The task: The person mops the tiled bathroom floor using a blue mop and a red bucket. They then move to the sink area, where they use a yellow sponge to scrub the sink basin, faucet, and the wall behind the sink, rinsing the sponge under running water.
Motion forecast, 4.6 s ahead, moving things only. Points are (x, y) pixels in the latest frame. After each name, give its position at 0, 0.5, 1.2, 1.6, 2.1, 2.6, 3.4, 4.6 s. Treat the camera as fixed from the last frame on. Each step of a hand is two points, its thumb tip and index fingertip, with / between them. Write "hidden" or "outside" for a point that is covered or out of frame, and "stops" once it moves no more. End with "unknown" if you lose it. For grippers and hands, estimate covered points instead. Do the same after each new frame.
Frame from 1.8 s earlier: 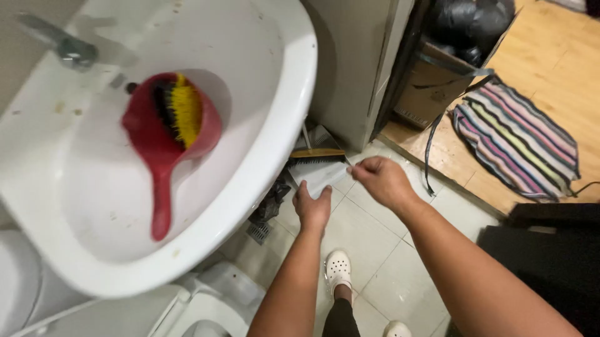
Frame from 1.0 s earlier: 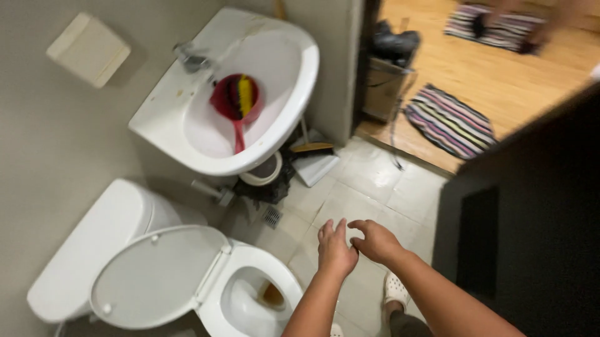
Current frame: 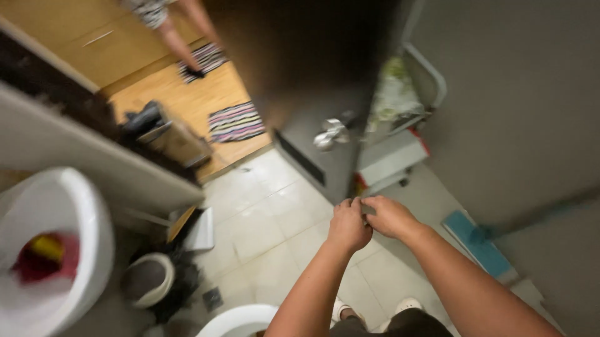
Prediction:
blue flat mop with metal handle: (530, 218) (530, 218) (566, 161) outside outside outside outside outside
left hand: (365, 224)/(357, 198) (507, 270)/(512, 242) (582, 151)/(562, 142) (599, 205)/(588, 200) (594, 324)/(584, 312) outside outside outside
right hand: (366, 218)/(362, 201) (523, 260)/(516, 245) outside outside outside unknown

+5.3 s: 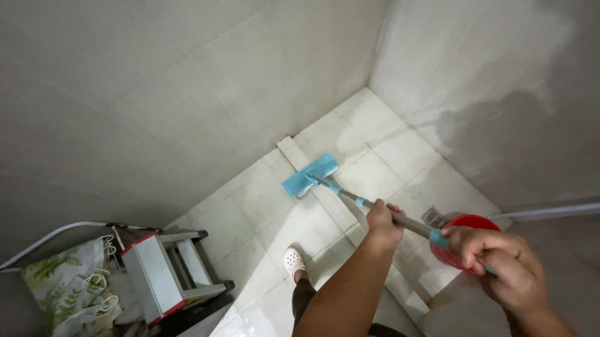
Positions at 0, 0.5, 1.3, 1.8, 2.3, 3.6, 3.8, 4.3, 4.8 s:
blue flat mop with metal handle: (364, 204) (328, 187) (367, 197) (317, 181) (321, 183) (310, 175) (339, 206) outside outside
left hand: (379, 201)/(386, 203) (340, 195)/(336, 183) (417, 205)/(407, 216) (347, 192)/(338, 193) (356, 189)/(347, 193) (340, 188)/(332, 189) (359, 218)/(353, 213) outside outside
right hand: (484, 257)/(477, 268) (394, 248)/(391, 256) (501, 241)/(506, 251) (381, 231)/(378, 236) (390, 215)/(385, 222) (363, 182)/(346, 197) (404, 221)/(386, 233) outside outside

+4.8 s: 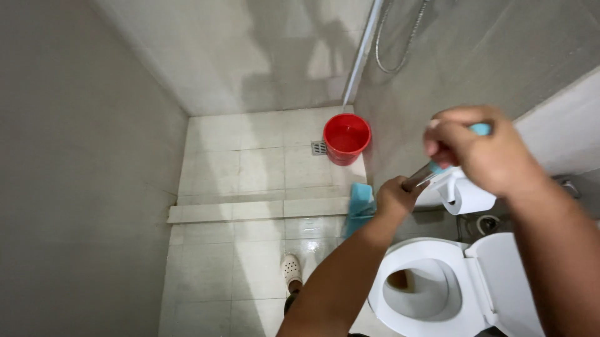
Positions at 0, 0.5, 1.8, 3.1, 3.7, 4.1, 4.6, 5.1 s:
blue flat mop with metal handle: (405, 185) (363, 171) (197, 138) (220, 132) (194, 122) (189, 134) (190, 132) (239, 153)
left hand: (427, 186)/(413, 189) (375, 180)/(372, 180) (226, 151)/(228, 145) (249, 146)/(250, 146) (231, 130)/(223, 139) (224, 154)/(221, 159) (231, 159)/(234, 155) (271, 194)/(273, 194)
right hand: (436, 125)/(432, 150) (370, 117)/(366, 132) (194, 88)/(191, 101) (249, 158)/(241, 157) (225, 139)/(219, 143) (211, 167)/(207, 168) (217, 167)/(213, 167) (252, 200)/(241, 199)

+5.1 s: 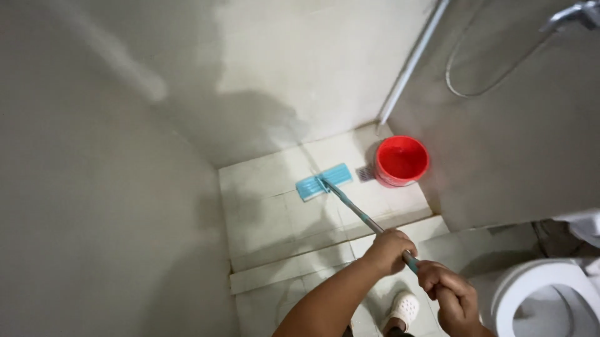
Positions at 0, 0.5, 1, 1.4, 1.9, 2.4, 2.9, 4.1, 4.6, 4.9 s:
blue flat mop with metal handle: (366, 219) (354, 204) (420, 269) (420, 268) (373, 190) (391, 219) (474, 315) (410, 182) (385, 152) (348, 169)
left hand: (408, 254)/(413, 255) (378, 241)/(376, 234) (489, 332)/(472, 324) (462, 319)/(478, 309) (388, 226)/(391, 221) (417, 247)/(411, 243) outside (439, 186)/(430, 189) (409, 157)/(395, 163) (395, 155)/(386, 156)
right hand: (441, 287)/(429, 290) (395, 272)/(389, 273) outside outside (416, 260)/(414, 260) (457, 303)/(454, 311) outside (469, 149)/(458, 175) (433, 83)/(423, 111) (424, 95)/(419, 119)

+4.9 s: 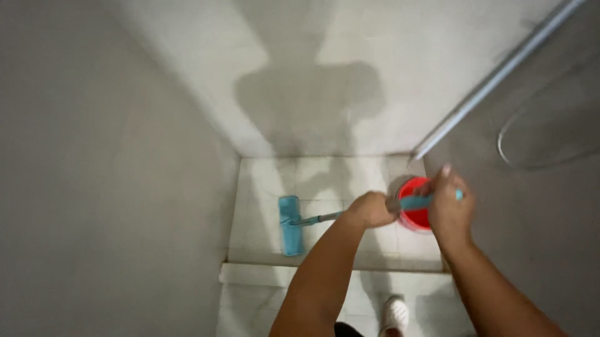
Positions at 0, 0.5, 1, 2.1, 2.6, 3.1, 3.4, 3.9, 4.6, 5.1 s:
blue flat mop with metal handle: (345, 214) (351, 215) (306, 228) (306, 202) (354, 202) (309, 183) (310, 178) (389, 175) (337, 185) (294, 187)
left hand: (399, 214)/(391, 211) (398, 227)/(392, 226) (352, 250)/(343, 242) (347, 220)/(347, 213) (410, 220)/(412, 217) (350, 198)/(354, 193) (344, 191)/(347, 182) (443, 181)/(442, 180) (389, 192)/(379, 188) (325, 199)/(320, 186)
right hand: (443, 170)/(431, 191) (434, 235)/(422, 218) (372, 264)/(364, 247) (369, 230)/(359, 214) (456, 229)/(449, 219) (378, 206)/(375, 198) (373, 195)/(369, 190) (488, 191)/(486, 182) (417, 190)/(413, 180) (346, 207)/(341, 199)

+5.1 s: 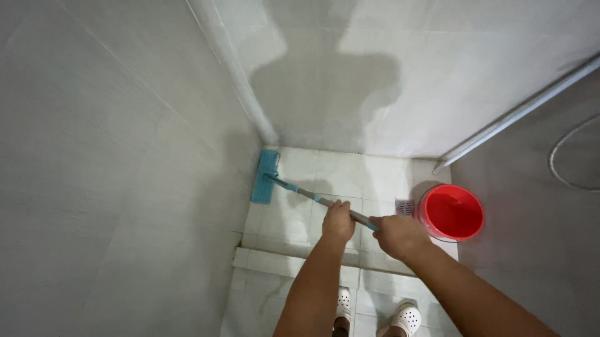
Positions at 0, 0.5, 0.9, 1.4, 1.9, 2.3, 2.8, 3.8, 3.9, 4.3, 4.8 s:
blue flat mop with metal handle: (321, 200) (364, 225) (332, 220) (359, 238) (440, 297) (424, 296) (363, 215) (369, 202) (378, 206) (408, 225) (423, 225)
left hand: (352, 217)/(348, 202) (419, 251)/(408, 243) (369, 244)/(366, 239) (412, 263)/(398, 249) outside/(491, 334) (453, 336)/(455, 334) (382, 264)/(378, 234) (377, 221)/(385, 231) (388, 228)/(394, 237) (423, 249)/(428, 258) (437, 255)/(441, 265)
right hand: (376, 235)/(372, 224) (456, 271)/(448, 255) (403, 270)/(392, 249) (444, 298)/(428, 275) outside outside (394, 280)/(392, 263) (400, 244)/(389, 236) (411, 253)/(400, 245) (452, 285)/(438, 278) (459, 289)/(444, 286)

